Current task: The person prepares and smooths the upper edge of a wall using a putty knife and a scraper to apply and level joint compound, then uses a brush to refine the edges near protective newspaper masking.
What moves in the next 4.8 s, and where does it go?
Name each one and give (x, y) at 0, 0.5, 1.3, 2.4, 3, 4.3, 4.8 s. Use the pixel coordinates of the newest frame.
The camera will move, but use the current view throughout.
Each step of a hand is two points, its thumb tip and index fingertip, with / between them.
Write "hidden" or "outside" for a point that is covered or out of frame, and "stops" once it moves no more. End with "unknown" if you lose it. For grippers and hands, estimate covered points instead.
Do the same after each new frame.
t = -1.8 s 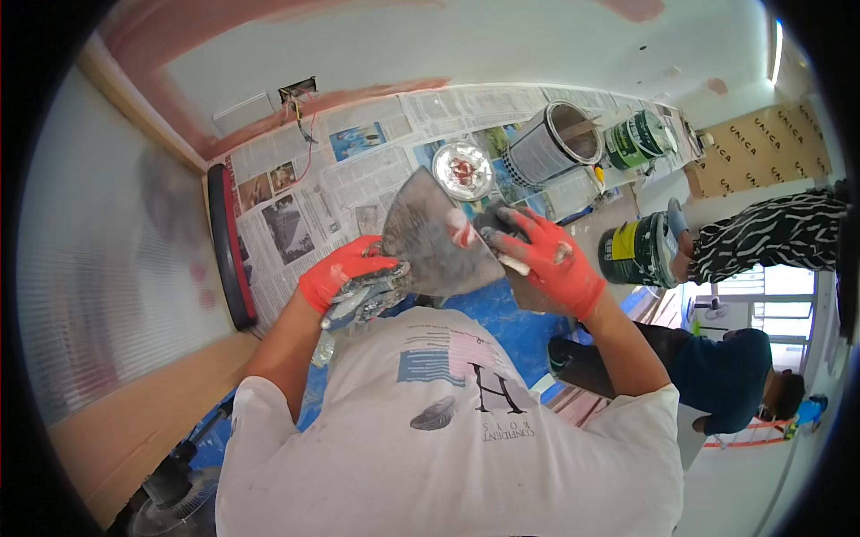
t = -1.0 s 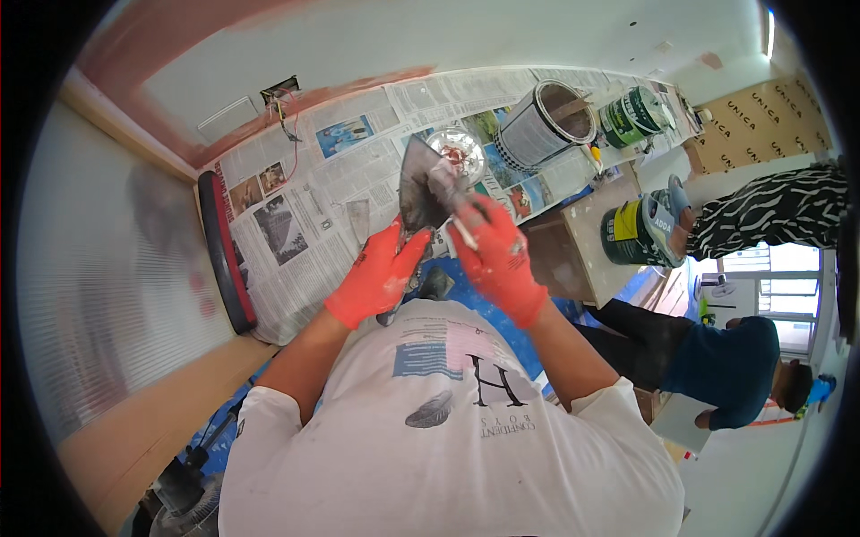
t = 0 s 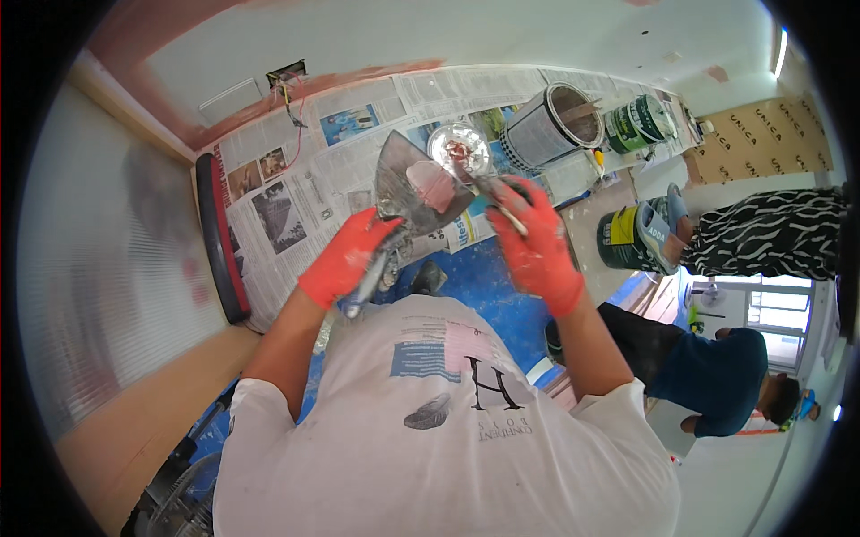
wide putty knife with blue-grey handle: (406, 205) (407, 229) (416, 192) (416, 209) (422, 229) (430, 201) (429, 197)
flat dark scraper with white grip: (492, 199) (490, 223) (452, 214) (513, 213) (493, 228) (489, 197) (458, 202)
left hand: (389, 247)/(397, 218) (363, 254)/(382, 223) (421, 234)/(414, 212) (377, 257)/(395, 224) (384, 239)/(400, 229) (421, 246)/(427, 220) (434, 236)/(427, 225)
right hand: (493, 220)/(494, 189) (501, 252)/(487, 221) (453, 229)/(455, 205) (505, 226)/(509, 193) (512, 254)/(496, 227) (473, 219)/(477, 195) (459, 218)/(462, 192)

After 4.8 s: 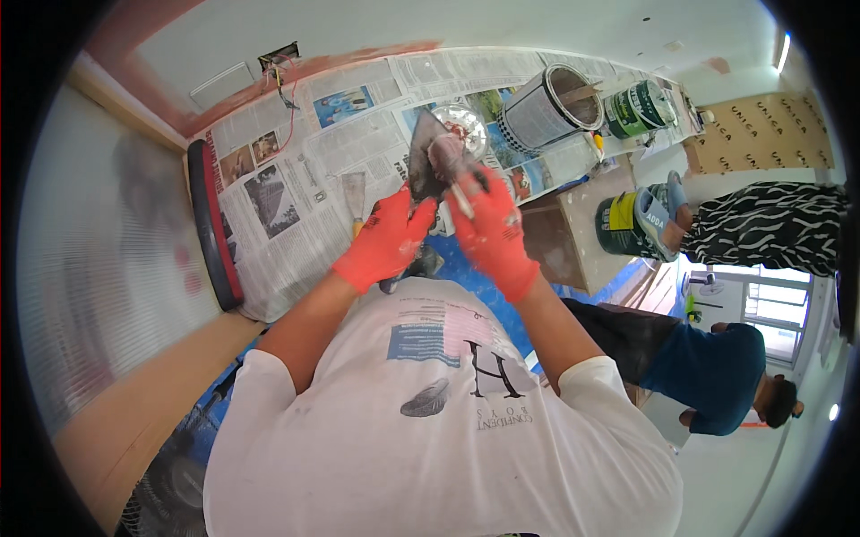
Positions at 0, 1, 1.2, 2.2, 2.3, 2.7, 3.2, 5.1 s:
wide putty knife with blue-grey handle: (425, 179) (417, 202) (418, 205) (441, 178) (441, 179) (441, 194) (426, 207) (415, 168)
flat dark scraper with white grip: (454, 183) (495, 207) (492, 205) (504, 201) (500, 197) (497, 194) (536, 192) (467, 175)
left hand: (429, 218)/(422, 207) (373, 215)/(396, 203) (378, 233)/(395, 215) (414, 237)/(439, 204) (412, 235)/(434, 211) (444, 229)/(430, 240) (369, 217)/(397, 211) (405, 219)/(425, 190)
right hand: (455, 200)/(459, 173) (500, 235)/(495, 201) (508, 229)/(493, 201) (519, 196)/(518, 189) (514, 193)/(513, 184) (502, 190)/(502, 179) (533, 232)/(531, 186) (467, 188)/(466, 161)

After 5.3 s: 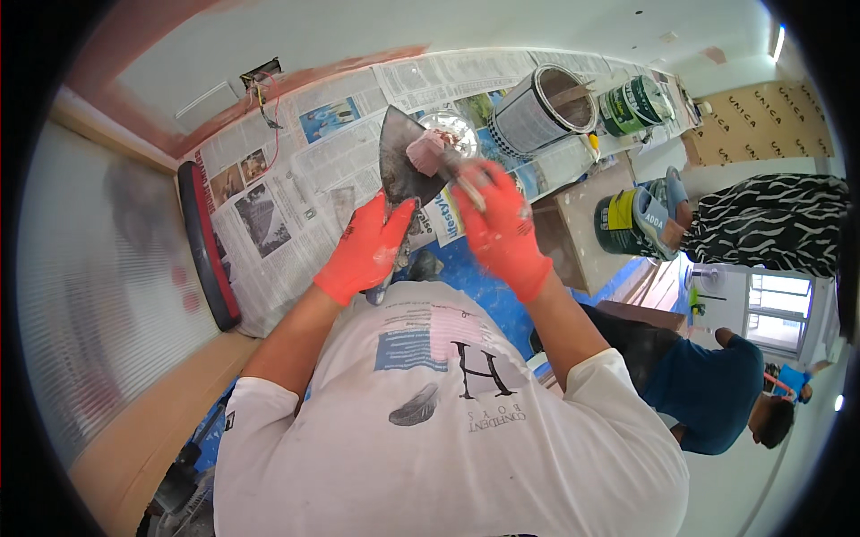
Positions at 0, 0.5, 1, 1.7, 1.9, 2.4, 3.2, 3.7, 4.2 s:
wide putty knife with blue-grey handle: (400, 181) (430, 173) (461, 212) (262, 202) (272, 195) (280, 196) (323, 211) stops
flat dark scraper with white grip: (462, 181) (515, 166) (524, 190) (457, 164) (465, 164) (477, 159) stops
narrow putty knife with yellow handle: (345, 220) (345, 220) (345, 220) (345, 220) (345, 220) (377, 189) (441, 72) (424, 70) (422, 72)
left hand: (395, 230)/(413, 201) (419, 195)/(430, 190) (443, 236)/(447, 234) (264, 219)/(289, 228) (272, 213)/(288, 225) (286, 232)/(285, 209) (301, 241)/(309, 224) stops
right hand: (456, 197)/(455, 166) (513, 189)/(517, 152) (544, 212)/(531, 188) (466, 194)/(469, 153) (459, 193)/(474, 154) (366, 223)/(382, 188) (429, 81)/(433, 78) (418, 80)/(428, 79) (412, 82)/(421, 82)

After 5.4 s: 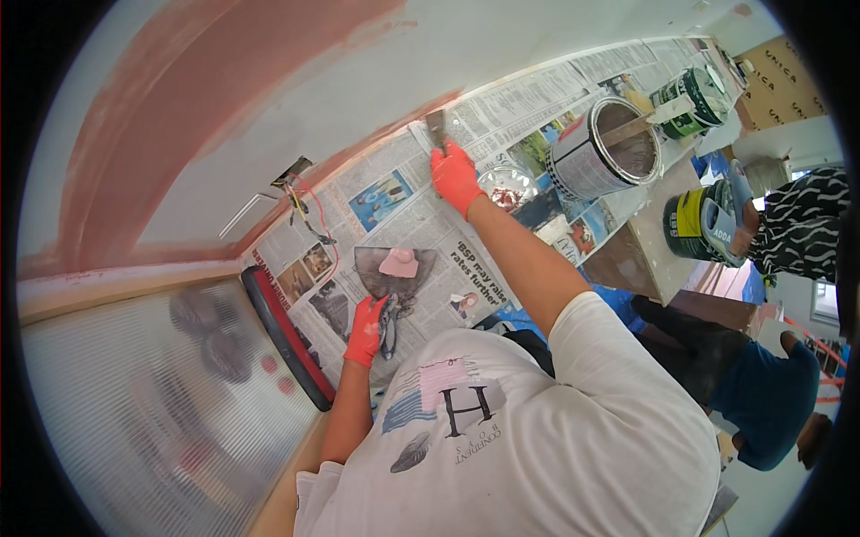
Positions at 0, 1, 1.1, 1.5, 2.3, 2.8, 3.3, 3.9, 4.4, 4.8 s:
wide putty knife with blue-grey handle: (394, 282) (393, 282) (395, 281) (388, 304) (313, 351) (370, 305) (363, 315) (339, 360) (322, 359) (316, 356)
narrow putty knife with yellow handle: (439, 138) (438, 136) (445, 136) (414, 211) (415, 262) stops
paintbrush with blue and yellow handle: (659, 163) (659, 163) (659, 163) (659, 163) (659, 163) (644, 135) (765, 131) (461, 90) (425, 115) (396, 150)
left hand: (381, 310)/(384, 296) (379, 314)/(383, 295) (383, 313)/(386, 293) (384, 330)/(387, 315) (320, 369)/(332, 363) (382, 342)/(383, 334) (382, 345)/(378, 337) (345, 382)/(342, 370) (333, 383)/(325, 370) (335, 383)/(327, 373)
right hand: (436, 150)/(449, 140) (428, 154)/(437, 145) (436, 150)/(446, 141) (425, 230)/(427, 210) (500, 278)/(505, 266) (638, 152)/(650, 148) (776, 166)/(789, 149) (466, 83)/(479, 77) (430, 111)/(439, 109) (397, 149)/(413, 142)

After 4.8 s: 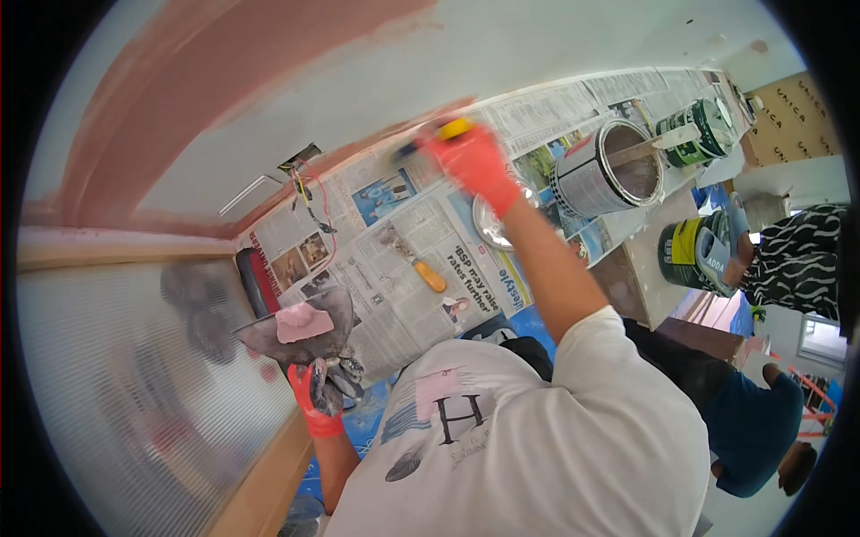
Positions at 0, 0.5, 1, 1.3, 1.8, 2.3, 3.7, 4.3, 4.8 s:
wide putty knife with blue-grey handle: (305, 338) (309, 333) (312, 303) (333, 285) (356, 270) (398, 277) (398, 261) (416, 264) (416, 261)
narrow putty knife with yellow handle: (414, 260) (414, 260) (414, 260) (414, 260) (481, 290) (497, 295) (478, 171) (446, 124) (438, 111)
paintbrush with blue and yellow handle: (417, 145) (515, 95) (406, 314) stops
left hand: (320, 369)/(314, 357) (321, 362)/(319, 353) (320, 342)/(310, 320) (340, 321)/(353, 313) (369, 304)/(360, 282) (389, 302)/(386, 273) (392, 298)/(384, 281) (408, 300)/(391, 275) (408, 297)/(391, 275)
right hand: (419, 143)/(434, 139) (501, 97)/(514, 104) (439, 328)/(417, 320) (445, 289)/(445, 258) (506, 314)/(500, 277) (522, 320)/(517, 284) (493, 191)/(500, 164) (455, 134)/(465, 127) (441, 115)/(456, 110)

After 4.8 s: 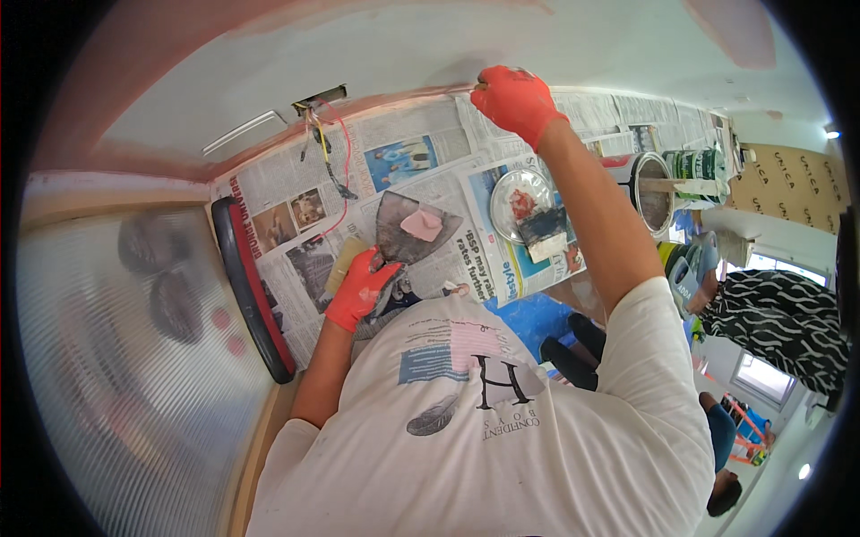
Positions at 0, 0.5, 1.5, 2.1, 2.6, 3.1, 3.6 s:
wide putty knife with blue-grey handle: (408, 238) (410, 239) (426, 280) (318, 330) (308, 307) (327, 314) (325, 310)
narrow putty knife with yellow handle: (477, 87) (463, 99) (515, 263) (469, 130) (449, 107) (413, 121) (443, 270)
left hand: (398, 277)/(378, 249) (395, 283)/(378, 250) (386, 301)/(394, 296) (319, 353)/(318, 336) (306, 339)/(301, 329) (323, 340)/(326, 328) (312, 337)/(318, 316)
right hand: (479, 92)/(493, 90) (469, 108)/(476, 100) (542, 248)/(521, 259) (461, 137)/(481, 126) (428, 124)/(446, 109) (397, 144)/(410, 124) (448, 295)/(432, 256)

